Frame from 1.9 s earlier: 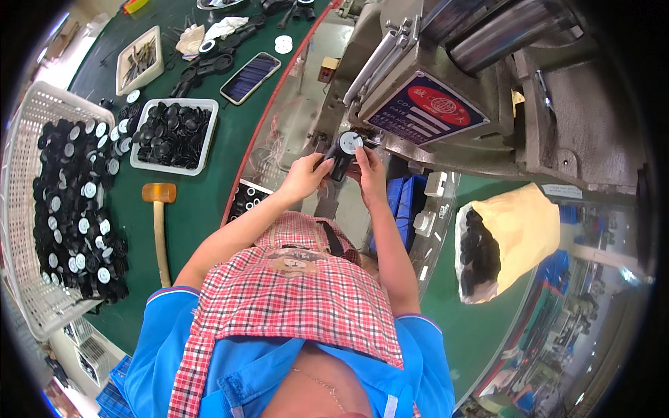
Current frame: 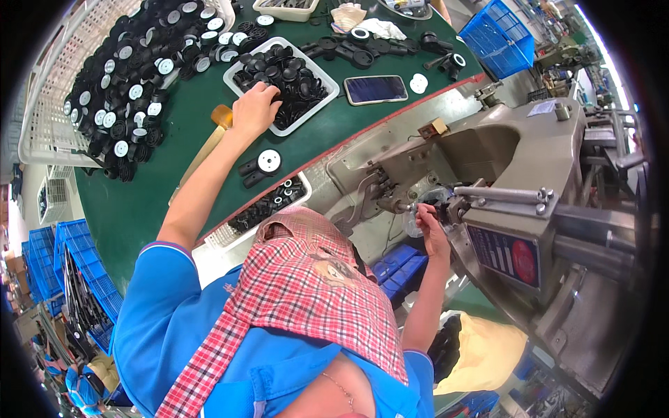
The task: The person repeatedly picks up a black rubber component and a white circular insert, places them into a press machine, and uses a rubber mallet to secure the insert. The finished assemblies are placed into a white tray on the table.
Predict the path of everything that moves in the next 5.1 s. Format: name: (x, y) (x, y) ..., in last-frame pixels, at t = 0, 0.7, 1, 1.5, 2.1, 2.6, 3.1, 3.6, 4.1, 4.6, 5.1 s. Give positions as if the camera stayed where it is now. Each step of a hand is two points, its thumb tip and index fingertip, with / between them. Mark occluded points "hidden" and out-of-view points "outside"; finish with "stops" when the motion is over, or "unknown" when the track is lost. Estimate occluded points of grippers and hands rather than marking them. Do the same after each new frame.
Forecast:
orange-headed mallet with wooden handle: (209, 146) (209, 146) (209, 146) (209, 146) (209, 146) (211, 150) (219, 174) (234, 183) (220, 135) (212, 144) (212, 144)
black forked housing with white disc: (262, 165) (262, 165) (262, 165) (255, 167) (257, 165) (251, 168) (252, 167) (258, 171) (286, 215) hidden hidden
small black round cap: hidden (264, 106) (266, 147) (251, 163) (254, 163) (255, 166) (256, 163) (275, 188) (293, 210) hidden hidden
left hand: (278, 103)/(275, 98) (267, 99)/(265, 99) (265, 146)/(262, 141) (251, 161)/(244, 164) (256, 161)/(243, 174) (222, 147)/(211, 141) (234, 183)/(223, 186) (237, 176)/(226, 179) (222, 141)/(215, 133) (296, 192)/(299, 179) (358, 276)/(367, 268)
right hand: (423, 211)/(420, 205) (359, 224)/(361, 220) (286, 181)/(289, 152) (257, 180)/(259, 153) (256, 179)/(259, 153) (256, 181)/(260, 154) (257, 177)/(261, 151) (255, 178)/(261, 148) (281, 222)/(288, 213) (408, 287)/(411, 288) (419, 346)/(424, 341)

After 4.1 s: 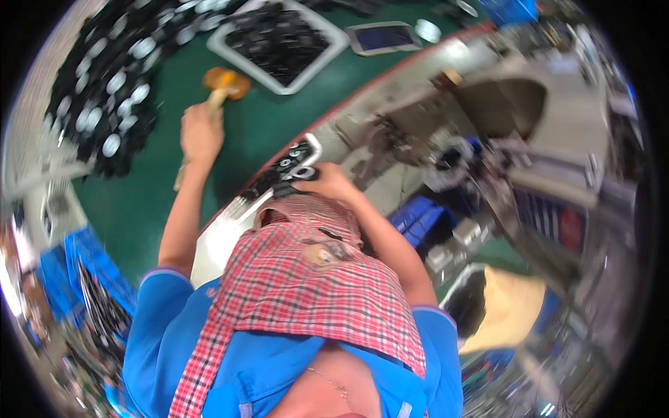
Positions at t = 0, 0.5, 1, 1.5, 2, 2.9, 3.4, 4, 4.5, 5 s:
black forked housing: hidden hidden (445, 302) (406, 218) (333, 158) (390, 153) (394, 174) (428, 160) stops
round black insert with white face: hidden hidden hidden hidden hidden (360, 144) (382, 162) (435, 152) (439, 154) (440, 160)
left hand: (215, 113)/(206, 107) (308, 153)/(309, 139) (384, 234)/(393, 225) (387, 216)/(384, 206) (196, 86)/(189, 80) (348, 126)/(361, 133) (384, 151)/(381, 133) (438, 145)/(437, 138) (413, 156)/(396, 162) (417, 157)/(402, 164)
right hand: (295, 188)/(300, 176) (432, 239)/(434, 239) (446, 299)/(450, 293) (425, 222)/(408, 195) (363, 154)/(335, 132) (362, 170)/(395, 127) (383, 175)/(389, 144) (439, 164)/(433, 157) (433, 180)/(426, 173) (416, 180)/(410, 177)

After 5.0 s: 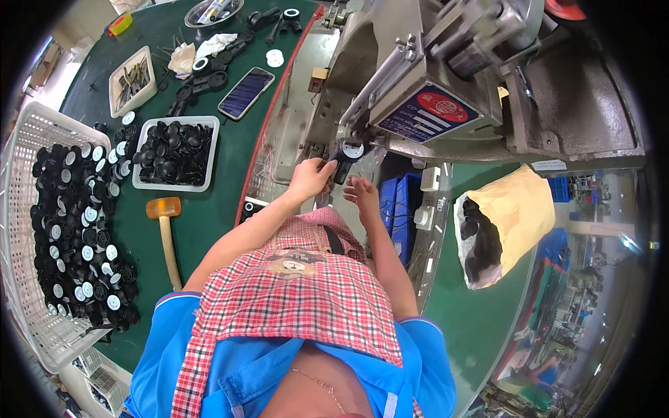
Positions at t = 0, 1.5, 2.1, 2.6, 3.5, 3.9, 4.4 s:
orange-headed mallet with wooden handle: (166, 234) (166, 234) (166, 234) (166, 234) (166, 234) (166, 234) (199, 255)
black forked housing: (347, 157) (206, 231) (206, 231) (206, 231) (213, 221) (208, 227) (214, 223)
round black insert with white face: (353, 148) (207, 222) stops
small black round cap: hidden hidden hidden (185, 190) (208, 223) (207, 223) hidden
left hand: (335, 161)/(329, 175) (187, 176)/(184, 173) (190, 174)/(186, 171) (184, 193)/(183, 189) (206, 221)/(207, 236) (189, 220)/(183, 234) (201, 264)/(196, 266)
right hand: (354, 177)/(349, 178) (364, 130)/(360, 129) (350, 152)/(349, 146) (284, 209)/(278, 195) (220, 233)/(204, 212) stops

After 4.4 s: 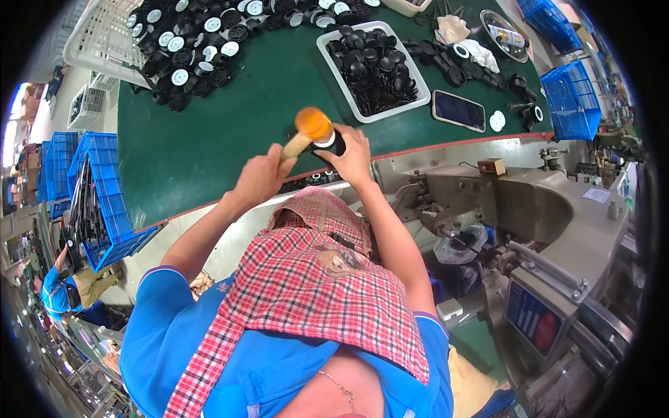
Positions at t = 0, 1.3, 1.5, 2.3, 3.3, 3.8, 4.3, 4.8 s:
orange-headed mallet with wooden handle: (295, 147) (286, 94) (285, 103) stops
black forked housing: (331, 144) (337, 192) hidden hidden hidden hidden hidden hidden
black forked housing: hidden hidden hidden (409, 328) (391, 213) (406, 231) (418, 257) (422, 257)
round black insert with white face: hidden hidden hidden hidden hidden (410, 215) (416, 232) (423, 243)
left hand: (285, 153)/(278, 148) (284, 107)/(277, 93) (314, 133)/(311, 113) (384, 305)/(397, 291) (254, 54)/(251, 39) (395, 227)/(417, 237) (402, 249)/(424, 254) (418, 229)/(424, 217)
right hand: (320, 151)/(332, 125) (328, 204)/(339, 190) (387, 262)/(396, 254) (418, 321)/(426, 318) (431, 201)/(402, 189) (440, 210)/(411, 200) (445, 231)/(417, 223) (457, 245)/(432, 222)

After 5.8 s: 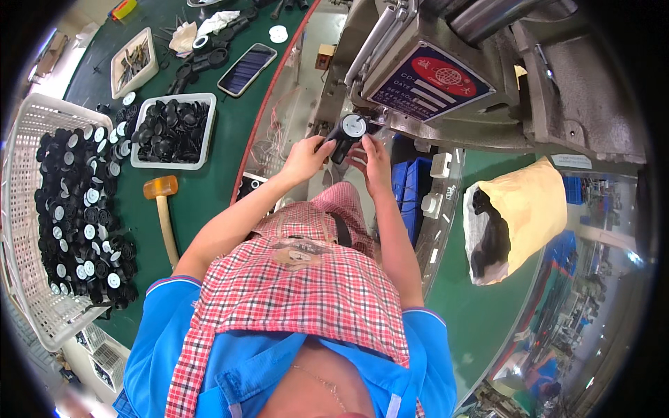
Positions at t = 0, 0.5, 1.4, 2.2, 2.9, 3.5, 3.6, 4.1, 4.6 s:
black forked housing: (348, 136) (348, 141) (201, 211) stops
round black insert with white face: (354, 125) (356, 132) (201, 203) stops
small black round cap: hidden hidden hidden (182, 192) (208, 184) (206, 195) (207, 192) (203, 206) (203, 204)
left hand: (333, 144)/(326, 155) (334, 145)/(322, 156) (186, 188)/(180, 184) (178, 187)/(179, 182) (205, 183)/(203, 178) (203, 194)/(202, 191) (204, 193)/(204, 191) (199, 204)/(201, 207) (202, 203)/(205, 213)
right hand: (365, 140)/(360, 138) (355, 159)/(352, 159) (374, 130)/(376, 121) (373, 125)/(374, 117) (379, 128)/(381, 117) (360, 127)/(359, 125) (361, 126)/(358, 127) (355, 139)/(355, 133) (234, 203)/(217, 183)

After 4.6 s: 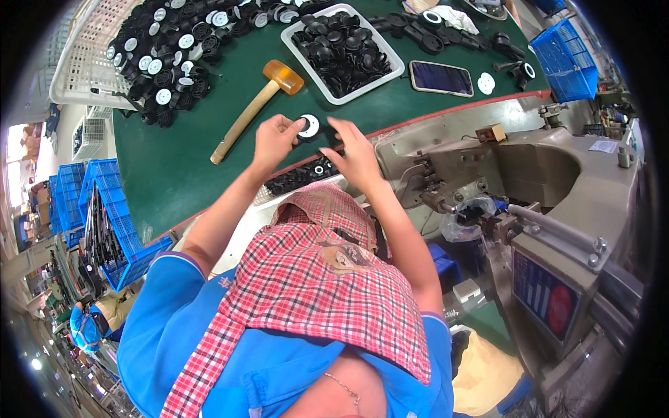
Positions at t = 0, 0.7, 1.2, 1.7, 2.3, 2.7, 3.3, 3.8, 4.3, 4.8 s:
orange-headed mallet with wooden handle: (256, 106) (256, 106) (252, 108) (277, 147) (268, 101) (266, 103) (256, 108) stops
black forked housing: (304, 131) (310, 127) (301, 128) (312, 128) (323, 187) hidden hidden hidden hidden hidden
round black insert with white face: (307, 125) (306, 124) (305, 124) (308, 124) (332, 182) hidden hidden hidden hidden hidden
black forked housing: hidden hidden hidden hidden hidden hidden (424, 350) (394, 245) (366, 193) (379, 181)
small black round cap: (303, 124) (306, 124) (307, 125) (319, 153) (333, 183) hidden hidden hidden hidden hidden
left hand: (303, 124)/(296, 132) (309, 123)/(293, 136) (258, 112)/(251, 105) (280, 149)/(264, 151) (274, 106)/(265, 98) (294, 103)/(284, 83) (386, 269)/(401, 256) (379, 247)/(382, 242) (224, 70)/(211, 61) (353, 154)/(368, 134)
right hand: (328, 153)/(334, 125) (301, 140)/(314, 114) (303, 143)/(316, 117) (304, 141)/(316, 115) (323, 197)/(332, 184) (389, 248)/(397, 241) (422, 345)/(436, 352) (433, 239)/(405, 225) (409, 168)/(370, 168) (429, 167)/(389, 157)

